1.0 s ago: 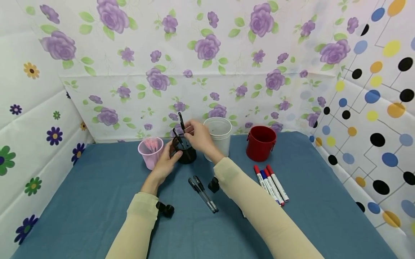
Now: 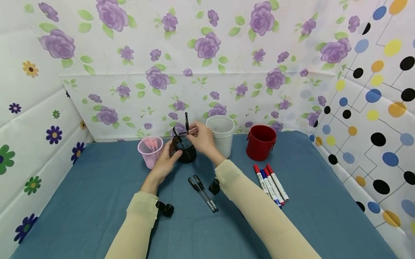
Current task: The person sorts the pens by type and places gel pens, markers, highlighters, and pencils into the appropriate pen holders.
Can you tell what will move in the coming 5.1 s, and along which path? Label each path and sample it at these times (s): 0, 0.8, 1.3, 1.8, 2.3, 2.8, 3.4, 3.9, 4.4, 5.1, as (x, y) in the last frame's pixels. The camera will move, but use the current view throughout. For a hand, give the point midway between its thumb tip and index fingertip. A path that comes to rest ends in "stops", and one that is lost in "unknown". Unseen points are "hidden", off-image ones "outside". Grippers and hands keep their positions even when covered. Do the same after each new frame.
black gel pen: (188, 132) (185, 140) stops
right hand: (186, 132) (186, 132) (186, 134) (189, 136) (194, 150) (197, 163) (196, 172) (193, 180) (194, 184) (195, 191)

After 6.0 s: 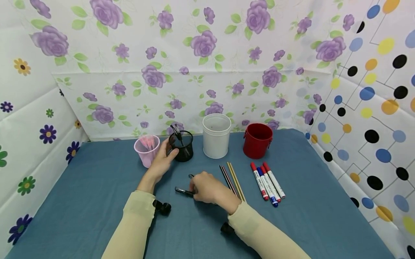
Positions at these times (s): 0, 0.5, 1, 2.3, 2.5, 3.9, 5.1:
black gel pen: (193, 194) (193, 183) (198, 156) (187, 131) (186, 128) (182, 132) (180, 139)
right hand: (190, 193) (192, 182) (195, 156) (185, 131) (184, 128) (180, 130) (181, 131)

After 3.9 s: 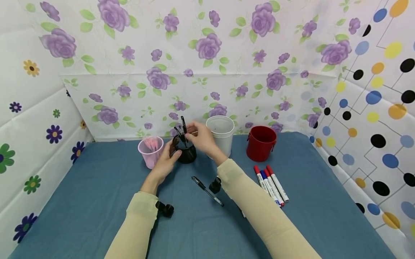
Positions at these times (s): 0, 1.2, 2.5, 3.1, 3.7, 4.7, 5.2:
right hand: (184, 131) (185, 132) (194, 150) (198, 163) (200, 173) (199, 184) (200, 186)

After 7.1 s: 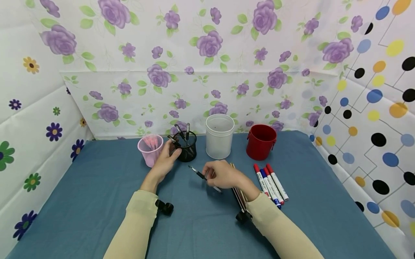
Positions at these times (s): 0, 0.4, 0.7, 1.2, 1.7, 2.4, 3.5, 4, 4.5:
black gel pen: (204, 178) (205, 173) (205, 168) (207, 159) (208, 150) (200, 131) (186, 129) stops
right hand: (203, 177) (203, 172) (202, 167) (205, 159) (205, 151) (197, 133) (183, 129) stops

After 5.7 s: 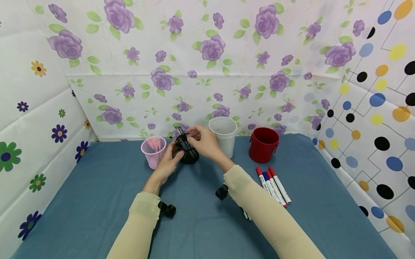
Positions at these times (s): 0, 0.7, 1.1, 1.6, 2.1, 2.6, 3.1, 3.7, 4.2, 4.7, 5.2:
right hand: (186, 134) (212, 140) (230, 142) (237, 142) (243, 142) (243, 145) (244, 146) stops

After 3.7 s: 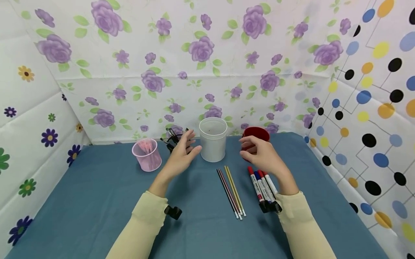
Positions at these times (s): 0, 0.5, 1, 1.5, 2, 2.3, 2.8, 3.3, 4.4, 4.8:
right hand: (236, 147) (236, 147) (236, 148) (236, 148) (236, 150) (234, 152) (233, 154) (229, 160) (221, 183) (222, 186)

